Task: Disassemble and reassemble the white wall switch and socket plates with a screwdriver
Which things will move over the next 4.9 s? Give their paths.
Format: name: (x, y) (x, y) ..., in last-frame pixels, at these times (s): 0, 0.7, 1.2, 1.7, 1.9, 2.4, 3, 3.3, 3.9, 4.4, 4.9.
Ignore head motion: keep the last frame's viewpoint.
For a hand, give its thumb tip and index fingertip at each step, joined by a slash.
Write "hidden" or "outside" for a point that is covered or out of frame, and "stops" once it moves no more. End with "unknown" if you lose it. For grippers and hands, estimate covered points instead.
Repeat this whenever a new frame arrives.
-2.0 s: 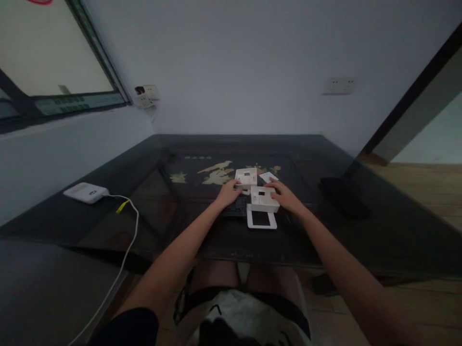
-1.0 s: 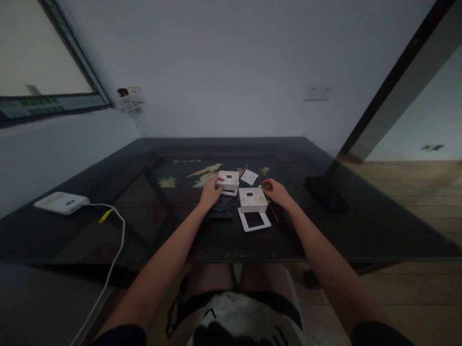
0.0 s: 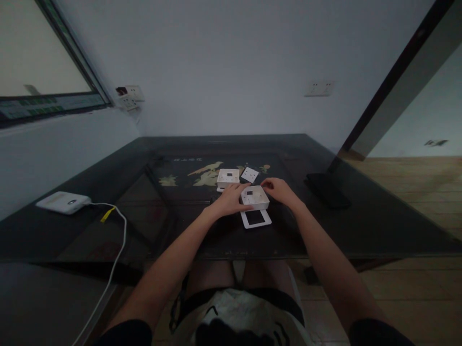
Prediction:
white square mounting box: (255, 197) (237, 176) (239, 177) (258, 203) (256, 213) (255, 216) (250, 217) stops
white switch faceplate frame: (256, 217) (253, 215) (256, 212) (258, 200) (259, 195) stops
dark switch module: (223, 208) (223, 208) (223, 208) hidden hidden hidden (220, 205) (221, 206) (217, 188) (219, 187) (241, 203)
white rocker cover: hidden hidden hidden hidden hidden hidden hidden hidden (221, 185) (224, 185) (246, 204)
white rocker cover: hidden hidden hidden hidden hidden hidden hidden hidden (214, 192) (215, 190) (235, 201)
left hand: (253, 208)/(252, 185) (237, 186)/(231, 165) (238, 184)/(232, 167) (253, 215)/(253, 190) (251, 227)/(251, 200) (249, 236)/(249, 204) (221, 206)/(224, 195) (219, 219)/(230, 200) (211, 184)/(220, 183) (219, 195)/(220, 188) (236, 201)/(237, 192)
right hand: (264, 188)/(261, 187) (255, 207)/(254, 202) (257, 199)/(259, 198) (265, 186)/(266, 187) (262, 185)/(264, 185) (262, 180)/(261, 182) (254, 193)/(254, 193) (254, 201)/(252, 200) (249, 204)/(252, 205) (245, 200)/(248, 203) (246, 192)/(246, 192)

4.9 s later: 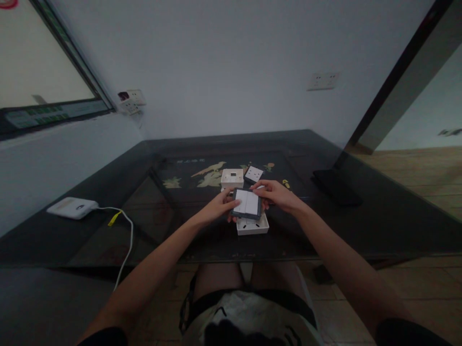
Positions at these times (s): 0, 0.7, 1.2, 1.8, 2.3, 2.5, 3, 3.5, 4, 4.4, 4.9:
dark switch module: (247, 204) (250, 213) stops
white rocker cover: (252, 204) (256, 212) (257, 211) (257, 210) (257, 209) (258, 211) (258, 212) (258, 211) (250, 195) (270, 192) (268, 193)
white rocker cover: (241, 201) (245, 210) stops
yellow and black screwdriver: (287, 185) (287, 185) (287, 185) (298, 182) (305, 193) (298, 195) (303, 204) (298, 214) (310, 210) (327, 205) (328, 205)
left hand: (242, 201)/(243, 192) (242, 233)/(247, 196) (244, 231)/(248, 198) (246, 222)/(249, 198) (258, 219)/(261, 198) (261, 222)/(264, 202) (262, 222)/(265, 202) (261, 221)/(264, 202) (253, 202)/(253, 185) (272, 200)/(274, 184) (260, 189)/(263, 182)
right hand: (252, 192)/(251, 191) (255, 201)/(256, 201) (264, 191)/(263, 194) (293, 181)/(294, 168) (300, 195)/(320, 178) (293, 198)/(310, 180) (301, 204)/(309, 198) (297, 216)/(297, 216) (307, 210)/(309, 208) (324, 205)/(328, 203) (333, 201)/(335, 202)

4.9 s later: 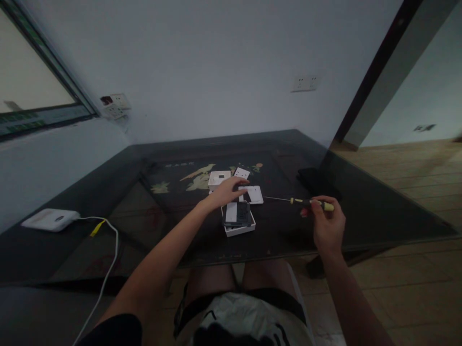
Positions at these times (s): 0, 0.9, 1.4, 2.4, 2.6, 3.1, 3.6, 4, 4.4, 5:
white rocker cover: (255, 193) (255, 193) (255, 193) (255, 193) (255, 193) (255, 193) (253, 194) (252, 195) (244, 182) (206, 207)
white rocker cover: (231, 212) (231, 211) (231, 211) (204, 201) (203, 201) (203, 203) (203, 204) (202, 201) (198, 203) (192, 202)
yellow and black screwdriver: (307, 203) (270, 204) (271, 214) (275, 210) (281, 204) (270, 205) stops
left hand: (246, 190)/(249, 183) (234, 220)/(237, 203) (234, 220)/(237, 202) (207, 206)/(208, 192) (212, 201)/(215, 191) (237, 225)/(237, 199) (217, 204)/(218, 192) (208, 207)/(209, 194) (205, 208)/(205, 194) (199, 206)/(199, 192)
right hand: (311, 199)/(314, 200) (274, 197)/(279, 199) (277, 210)/(281, 209) (280, 212)/(279, 205) (284, 206)/(280, 200) (273, 207)/(268, 200) (253, 200)/(247, 193) (252, 202)/(246, 191) (243, 180)/(241, 175) (203, 202)/(198, 201)

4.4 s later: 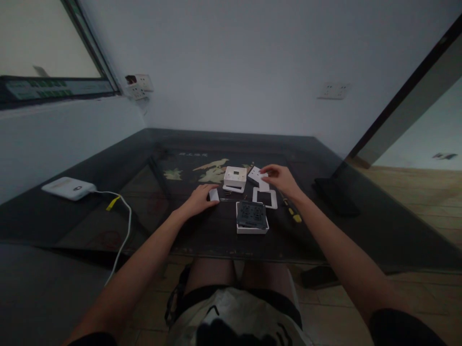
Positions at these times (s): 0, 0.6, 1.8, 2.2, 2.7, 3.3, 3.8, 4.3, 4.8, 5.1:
dark switch module: (251, 214) (251, 214) (251, 213) (251, 212) (251, 209) (255, 206) (255, 204) (239, 197) (250, 207) (253, 206)
white rocker cover: (263, 182) (221, 200) (220, 195) stops
left hand: (217, 201)/(219, 187) (212, 198)/(214, 185) (245, 225)/(250, 199) (243, 224)/(249, 196) (244, 221)/(246, 191) (244, 227)/(247, 188) (249, 221)/(245, 207) (236, 189)/(236, 192) (250, 191)/(247, 197) (249, 191)/(250, 191)
right hand: (261, 180)/(259, 174) (216, 195)/(212, 193) (258, 227)/(256, 206) (258, 228)/(257, 204) (259, 224)/(257, 201) (262, 223)/(266, 205) (257, 223)/(271, 212) (278, 210)/(278, 199) (258, 220)/(252, 190) (263, 220)/(259, 194)

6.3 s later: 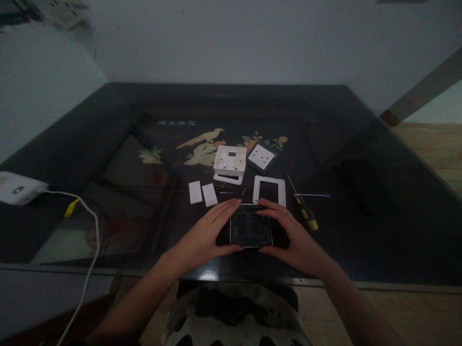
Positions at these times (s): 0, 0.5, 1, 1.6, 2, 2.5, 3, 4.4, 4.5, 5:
small metal screw: (243, 191) (243, 191) (243, 191) (243, 191) (248, 194) (254, 197) (263, 202) (267, 221) (268, 222) hidden
left hand: (240, 248)/(243, 203) (239, 246)/(243, 203) (238, 245)/(243, 204) (238, 239)/(242, 205) (238, 197)/(243, 201) (248, 225)/(254, 209) (246, 250)/(249, 202) (247, 243)/(251, 202) stops
right hand: (261, 248)/(257, 216) (264, 245)/(260, 213) (264, 248)/(262, 217) (277, 232)/(274, 208) (253, 189)/(245, 188) (241, 190)/(240, 191) (265, 202)/(267, 192) (270, 221)/(267, 223) (270, 222)/(267, 223) (292, 212)/(304, 202)

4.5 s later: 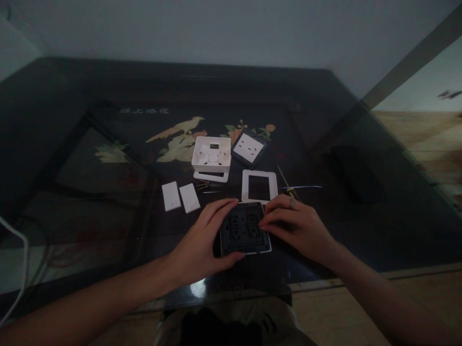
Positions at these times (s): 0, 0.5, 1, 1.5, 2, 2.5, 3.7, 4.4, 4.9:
yellow and black screwdriver: (292, 192) (298, 202) (299, 195) (361, 175) (358, 197) (353, 234) (333, 207) (355, 218) (346, 214)
right hand: (263, 225)/(260, 226) (286, 209)/(299, 196) (295, 200)/(305, 202) (350, 171)/(363, 164) unknown

